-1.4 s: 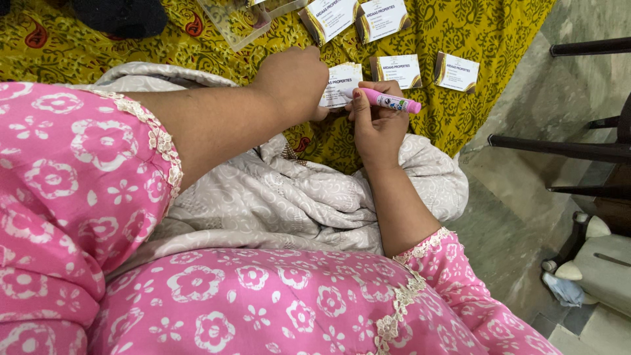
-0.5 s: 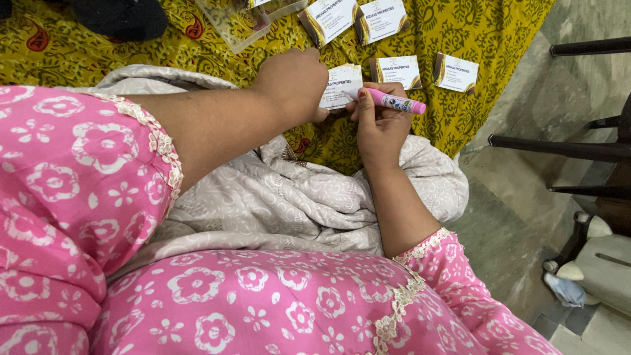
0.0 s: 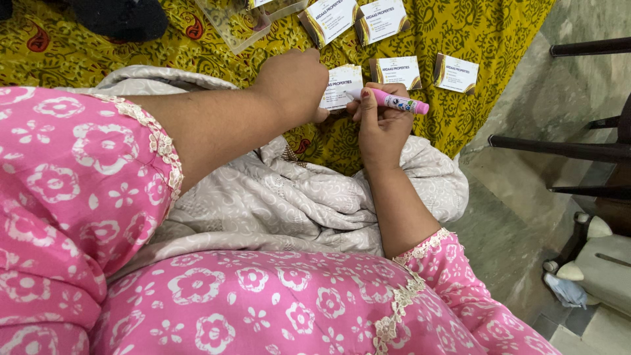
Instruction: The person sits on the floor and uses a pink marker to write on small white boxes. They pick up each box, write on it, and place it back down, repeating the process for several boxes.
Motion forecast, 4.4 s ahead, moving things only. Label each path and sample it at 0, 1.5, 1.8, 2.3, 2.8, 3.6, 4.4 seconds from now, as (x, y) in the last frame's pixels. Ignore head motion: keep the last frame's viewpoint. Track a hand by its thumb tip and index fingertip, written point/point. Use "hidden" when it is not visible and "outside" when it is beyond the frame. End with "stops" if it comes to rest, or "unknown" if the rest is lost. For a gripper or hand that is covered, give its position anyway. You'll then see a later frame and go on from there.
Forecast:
pink correction pen: (391, 102) (400, 97) (425, 100) (405, 105) (405, 104) (412, 104) (413, 105)
white and gold business card: (335, 88) (335, 88) (335, 88) (335, 88) (335, 88) (335, 88) (348, 83)
left hand: (321, 119)/(309, 86) (322, 120)/(308, 87) (323, 119)/(309, 87) (321, 118)/(308, 85) (322, 119)/(308, 85) (323, 118)/(309, 85) (330, 111)/(312, 84)
right hand: (366, 90)/(369, 91) (384, 88)/(379, 90) (410, 85)/(409, 76) (394, 96)/(394, 86) (391, 97)/(395, 85) (391, 95)/(401, 83) (377, 96)/(409, 80)

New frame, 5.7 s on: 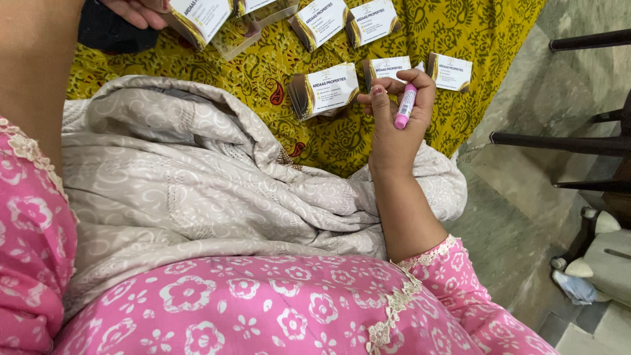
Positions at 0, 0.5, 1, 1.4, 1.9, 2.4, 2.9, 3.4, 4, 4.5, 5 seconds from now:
pink correction pen: (407, 102) (407, 103) (406, 94) (379, 99) (372, 102) (370, 102) (369, 102) (374, 100) (378, 99) (379, 99) (386, 97)
white and gold business card: (200, 14) (188, 9) (174, 5) stops
right hand: (378, 87)/(400, 75) (378, 89)/(399, 76) (395, 84)/(397, 59) (347, 92)/(354, 81) (343, 95)/(349, 87) (341, 94)/(348, 88) (342, 90)/(350, 89) (344, 91)/(351, 84) (349, 88)/(355, 84) (352, 89)/(358, 85) (362, 85)/(365, 83)

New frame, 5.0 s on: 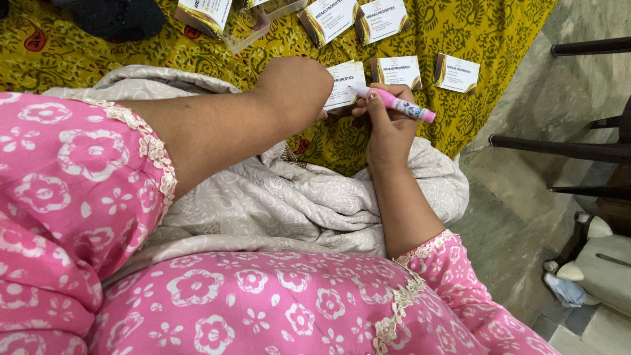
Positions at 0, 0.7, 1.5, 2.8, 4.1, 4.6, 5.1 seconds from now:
left hand: (320, 118)/(308, 100) (318, 114)/(310, 99) (322, 120)/(311, 99) (323, 122)/(313, 100) (328, 121)/(319, 95) (327, 121)/(322, 77) (326, 122)/(320, 78)
right hand: (373, 92)/(376, 90) (361, 98)/(366, 92) (367, 96)/(371, 93) (368, 100)/(373, 97) (369, 102)/(373, 98) (371, 103)/(375, 99) (376, 102)/(378, 100)

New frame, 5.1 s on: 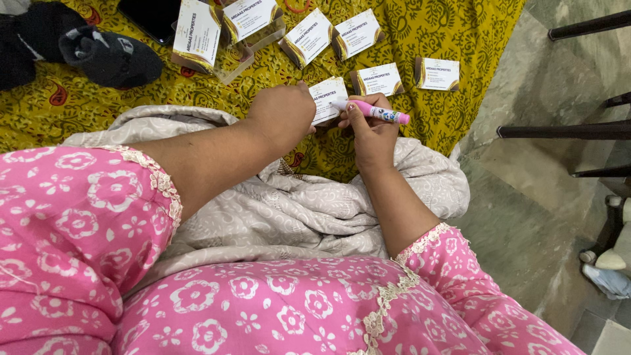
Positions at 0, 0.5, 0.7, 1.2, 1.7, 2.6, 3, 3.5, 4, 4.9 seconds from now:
pink correction pen: (374, 111) (374, 112) (380, 111) (372, 123) (362, 123) (377, 118) (384, 116) (386, 111) (378, 111) (362, 120)
white and gold business card: (324, 101) (324, 101) (324, 101) (324, 101) (324, 101) (323, 103) (320, 92) (253, 87) (252, 94) (252, 94)
left hand: (310, 132)/(295, 95) (309, 134)/(295, 96) (309, 133)/(295, 97) (307, 133)/(295, 102) (307, 131)/(295, 102) (310, 134)/(294, 105) (312, 120)/(292, 89) (259, 121)/(241, 104) (302, 144)/(282, 121) (298, 119)/(297, 95)
right hand: (351, 104)/(353, 102) (352, 105)/(355, 102) (359, 102)/(360, 100) (366, 104)/(366, 95) (357, 106)/(358, 96) (349, 108)/(366, 93) (351, 105)/(370, 89) (371, 95)/(371, 77) (354, 103)/(355, 89) (338, 113)/(339, 107)

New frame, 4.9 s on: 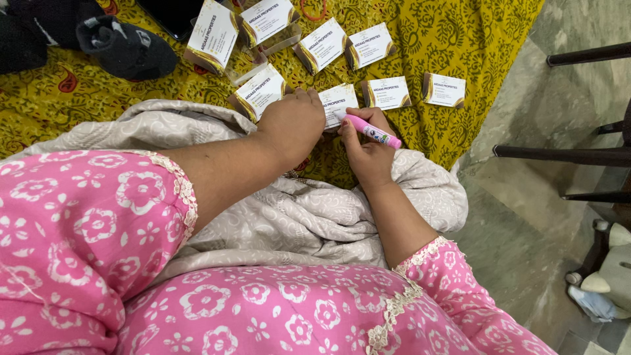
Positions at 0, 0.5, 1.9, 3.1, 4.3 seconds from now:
pink correction pen: (370, 130) (366, 133) (374, 128) (384, 128) (390, 129)
left hand: (304, 121)/(306, 98) (319, 134)/(306, 105) (324, 137)/(307, 111) stops
right hand: (346, 121)/(348, 115) (343, 120)/(348, 117) (353, 118)/(355, 115) (363, 117)/(364, 115) (376, 113)/(381, 103)

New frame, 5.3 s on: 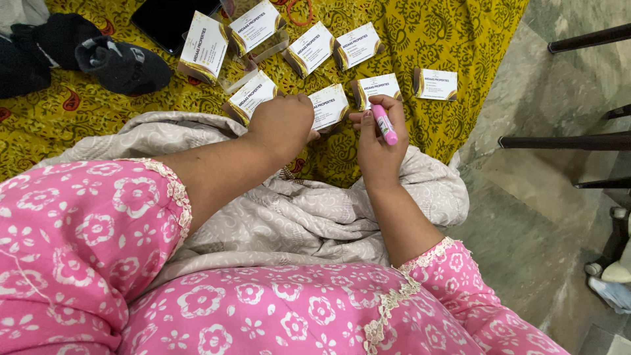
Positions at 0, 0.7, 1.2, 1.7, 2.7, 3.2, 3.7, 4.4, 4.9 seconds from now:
pink correction pen: (384, 123) (391, 122) (393, 123) (384, 122) (369, 119) (365, 120) (365, 120) (368, 119) (372, 117)
right hand: (367, 109)/(370, 101) (370, 109)/(376, 100) (364, 113)/(378, 96) (353, 112)/(374, 92) (345, 115)/(346, 108) (342, 115)/(343, 109) (341, 115)/(343, 110) (344, 114)/(345, 107) (349, 110)/(348, 106)

